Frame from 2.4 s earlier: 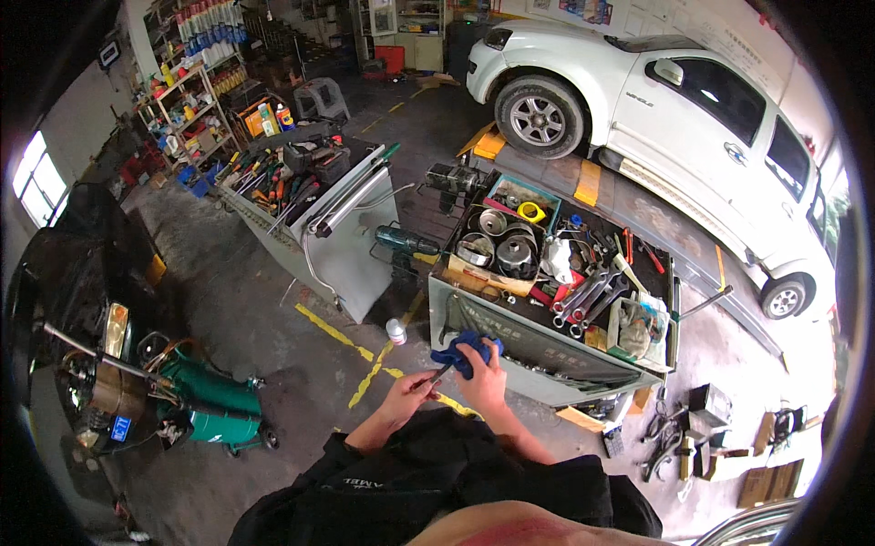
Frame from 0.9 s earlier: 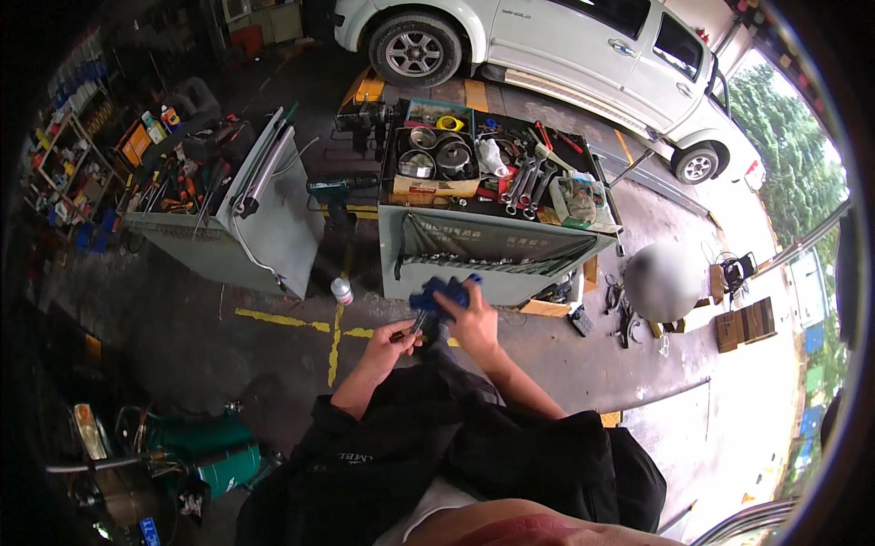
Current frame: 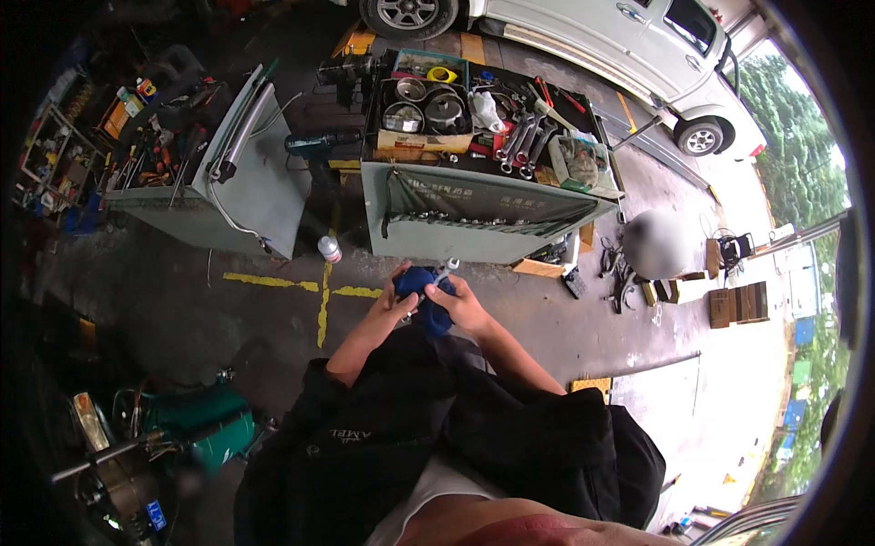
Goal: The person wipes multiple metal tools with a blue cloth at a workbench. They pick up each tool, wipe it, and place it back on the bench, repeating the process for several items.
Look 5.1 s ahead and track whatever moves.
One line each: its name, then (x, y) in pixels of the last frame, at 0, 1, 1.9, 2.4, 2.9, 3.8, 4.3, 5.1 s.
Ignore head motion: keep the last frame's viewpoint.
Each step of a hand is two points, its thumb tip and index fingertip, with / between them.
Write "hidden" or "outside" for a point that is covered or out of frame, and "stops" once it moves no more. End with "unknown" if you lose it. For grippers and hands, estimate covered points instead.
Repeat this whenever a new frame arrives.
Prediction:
blue cloth: (424, 295) (398, 296) (397, 302) (403, 305) (396, 301) (349, 302) (356, 289) (371, 285)
small combination wrench: (433, 284) (410, 291) (403, 320) (424, 275) (409, 279) (422, 212) (411, 212) hidden
left hand: (410, 288)/(408, 269) (375, 285)/(396, 282) (403, 304)/(398, 286) (406, 312)/(400, 295) (402, 309)/(396, 292) (345, 300)/(345, 293) (352, 288)/(353, 283) (363, 282)/(361, 274)
right hand: (428, 284)/(420, 285) (406, 284)/(409, 264) (401, 283)/(400, 275) (431, 249)/(432, 253) (410, 270)/(412, 269) (420, 205)/(419, 200) (411, 215)/(409, 213) (392, 262)/(388, 246)

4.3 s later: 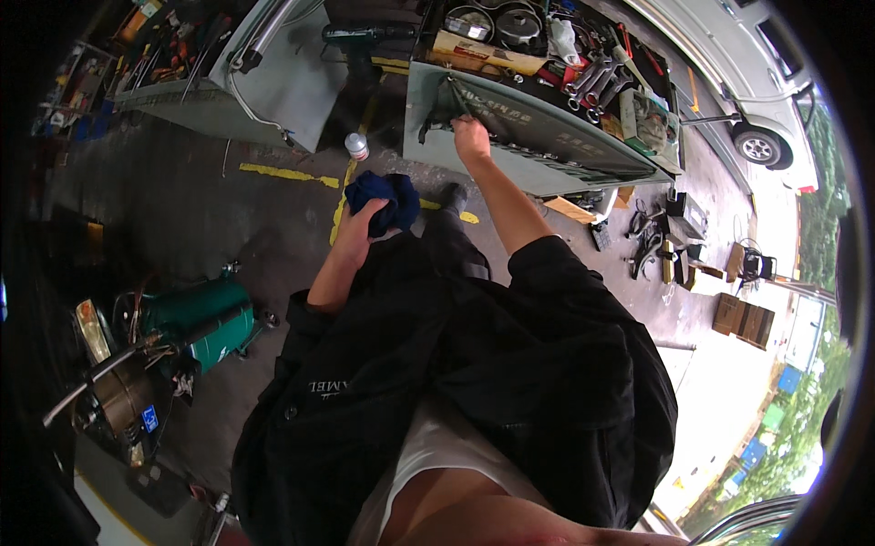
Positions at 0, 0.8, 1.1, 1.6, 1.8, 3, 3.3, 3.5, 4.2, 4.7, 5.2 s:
blue cloth: (383, 199) (400, 197) (434, 198) (496, 211) (489, 222) (593, 185) (593, 181) (590, 180) (585, 169) (534, 116) (547, 107)
large combination wrench: (585, 76) (585, 76) (585, 76) (585, 76) (585, 76) (585, 76) (585, 76) (580, 76) (573, 88) (550, 94) (529, 96)
left hand: (379, 198)/(380, 191) (392, 193)/(391, 183) (416, 194)/(421, 182) (445, 210)/(448, 168) (486, 245)/(492, 183) (584, 165)/(610, 139) (566, 107)/(554, 96) (562, 108)/(547, 96) (544, 109)/(535, 98) (497, 130)/(498, 110) (497, 129)/(490, 111)
right hand: (454, 127)/(452, 124) (427, 176)/(425, 156) (450, 205)/(448, 191) (501, 210)/(514, 197) (486, 222)/(501, 198) (608, 189)/(602, 163) (607, 185)/(600, 164) (602, 181)/(596, 162) (587, 171)/(593, 149) (526, 128)/(536, 98) (546, 101)/(554, 82)

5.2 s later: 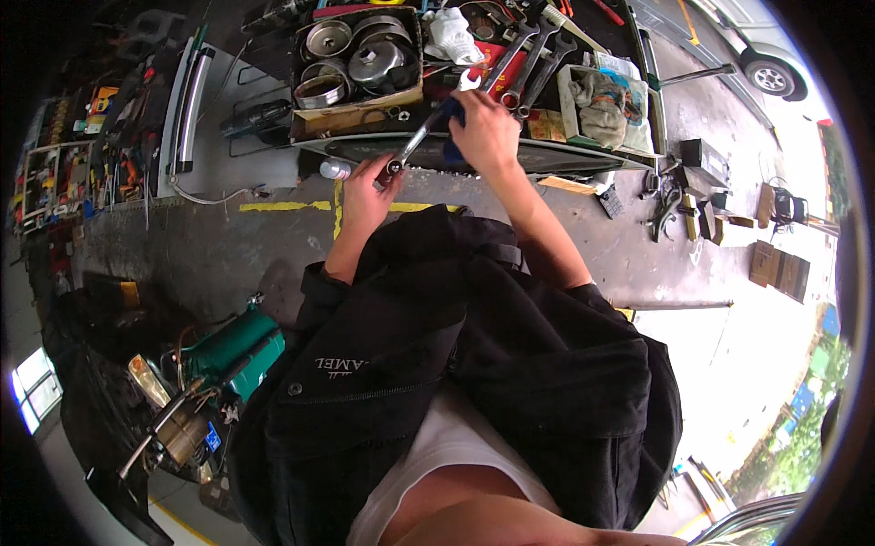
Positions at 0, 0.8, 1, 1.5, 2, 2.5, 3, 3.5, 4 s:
blue cloth: (455, 130) (405, 150) (387, 188) (428, 143) (389, 193) (432, 158) (485, 134) (420, 168) (420, 167)
large combination wrench: (429, 124) (429, 131) (428, 140) (419, 154) (431, 153) (441, 147) (434, 154) (443, 144) (442, 129)
left hand: (404, 174)/(393, 155) (392, 181)/(398, 169) (388, 197)/(391, 177) (381, 189)/(392, 181) (378, 188)/(386, 176) (390, 181)/(403, 174) (387, 184)/(399, 179) (388, 179)/(398, 169) (392, 171)/(402, 164)
right hand: (453, 121)/(457, 94) (404, 171)/(397, 144) (393, 203)/(380, 170) (432, 165)/(421, 130) (399, 206)/(382, 176) (433, 178)/(426, 143) (477, 154)/(481, 117) (429, 188)/(419, 153) (426, 187)/(413, 154)

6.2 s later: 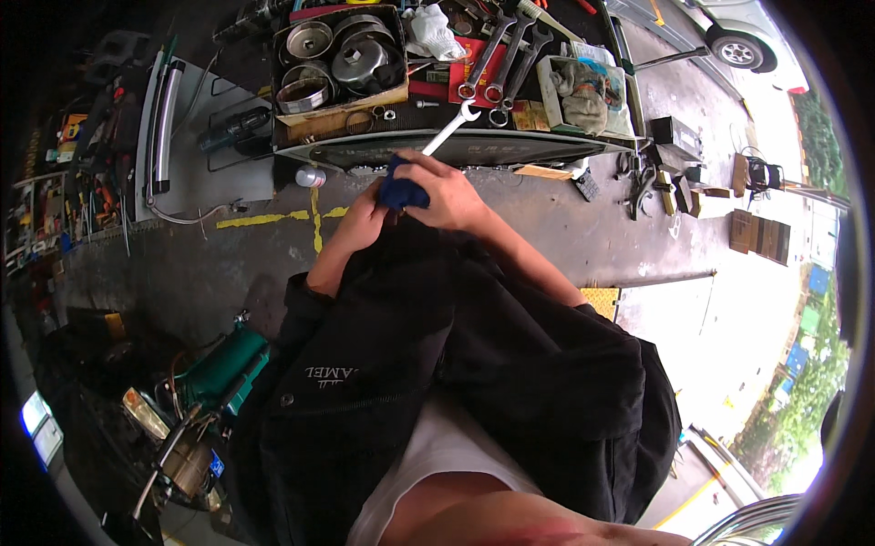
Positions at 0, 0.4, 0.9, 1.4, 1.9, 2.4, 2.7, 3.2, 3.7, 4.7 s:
blue cloth: (402, 187) (456, 137) (410, 203) (395, 200) (450, 140) (445, 136) (369, 206) (425, 134) (437, 76) (535, 197)
large combination wrench: (432, 146) (417, 166) (434, 156) (420, 150) (415, 164) (407, 169) (400, 160) (376, 184) (353, 195) (411, 241)
left hand: (387, 195)/(396, 191) (383, 204)/(395, 205) (381, 204)/(388, 201) (388, 199)/(394, 195) (388, 208)/(396, 206) (378, 213)/(386, 210) (367, 218)/(373, 210) (345, 237)/(354, 234) (334, 250)/(344, 249) (433, 309)/(435, 293)
right hand: (410, 204)/(399, 171) (456, 155)/(454, 124) (425, 213)/(406, 184) (409, 205)/(393, 183) (453, 155)/(449, 127) (446, 148)/(446, 119) (394, 207)/(380, 181) (438, 143)/(436, 115) (432, 96)/(438, 60) (428, 257)/(407, 253)

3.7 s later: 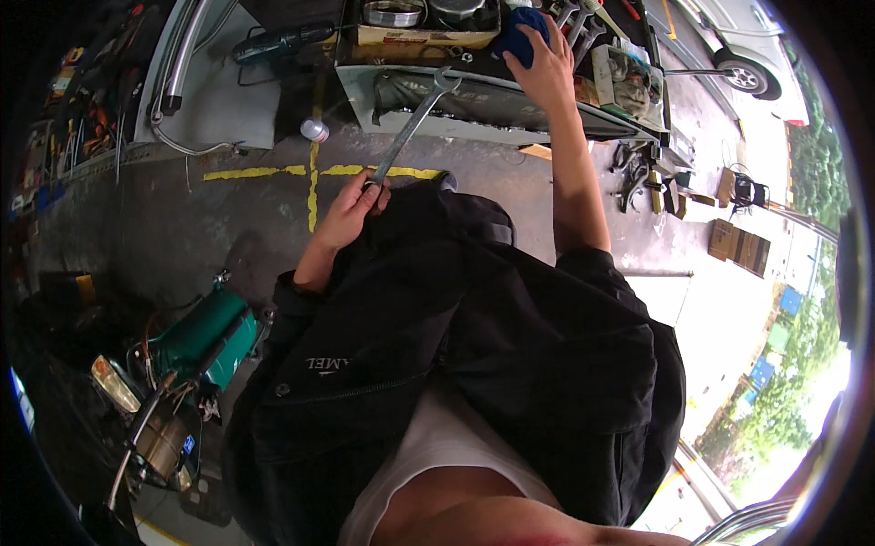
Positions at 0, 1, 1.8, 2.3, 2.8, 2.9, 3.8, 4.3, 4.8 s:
large combination wrench: (409, 130) (457, 188) (477, 281) (465, 270) (482, 260) (487, 259) (554, 226) (561, 147) (549, 137)
left hand: (378, 186)/(387, 187) (469, 261)/(471, 246) (437, 270)/(454, 261) (415, 262)/(431, 251) (438, 254)/(451, 242) (449, 254)/(460, 241) (544, 228)/(549, 216) (545, 160)/(558, 153) (553, 138)/(556, 130)
right hand: (505, 51)/(520, 21) (492, 199)/(461, 195) (499, 281)/(490, 272) (504, 277)/(498, 267) (523, 263)/(517, 257) (526, 263)/(520, 257) (548, 227)/(544, 212) (539, 190)/(532, 182) (547, 192)/(542, 185)

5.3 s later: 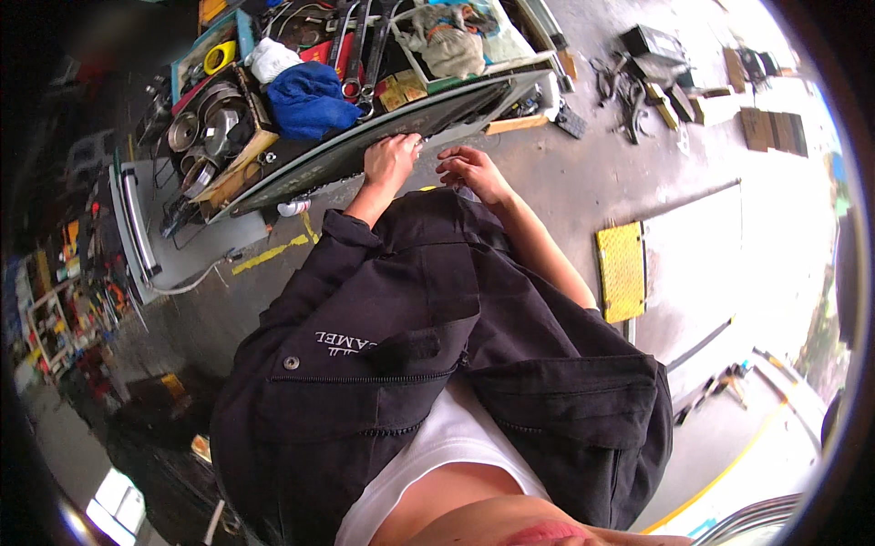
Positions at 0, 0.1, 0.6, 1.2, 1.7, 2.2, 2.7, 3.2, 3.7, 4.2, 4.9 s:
blue cloth: (310, 101) (310, 101) (311, 92) (330, 113) (399, 146) (433, 150) (427, 156) (361, 139) (368, 152) (369, 160) (363, 171)
short silver wrench: hidden hidden hidden hidden hidden hidden hidden (368, 161) (377, 186) (383, 151) (367, 192)
left hand: (421, 148)/(417, 138) (420, 145)/(414, 137) (340, 94)/(291, 77) (324, 138)/(326, 128) (383, 164)/(367, 133) (290, 87)/(290, 90) (300, 80)/(294, 84) (373, 168)/(372, 164) (381, 200)/(381, 184) (367, 182)/(379, 178) (355, 187)/(362, 176)
right hand: (446, 164)/(439, 158) (443, 159)/(434, 155) (426, 168)/(416, 166) (426, 151)/(414, 129) (410, 144)/(381, 107) (438, 152)/(421, 114) (427, 153)/(417, 115) (373, 163)/(349, 121) (375, 169)/(353, 142) (376, 180)/(348, 152) (376, 189)/(331, 167)

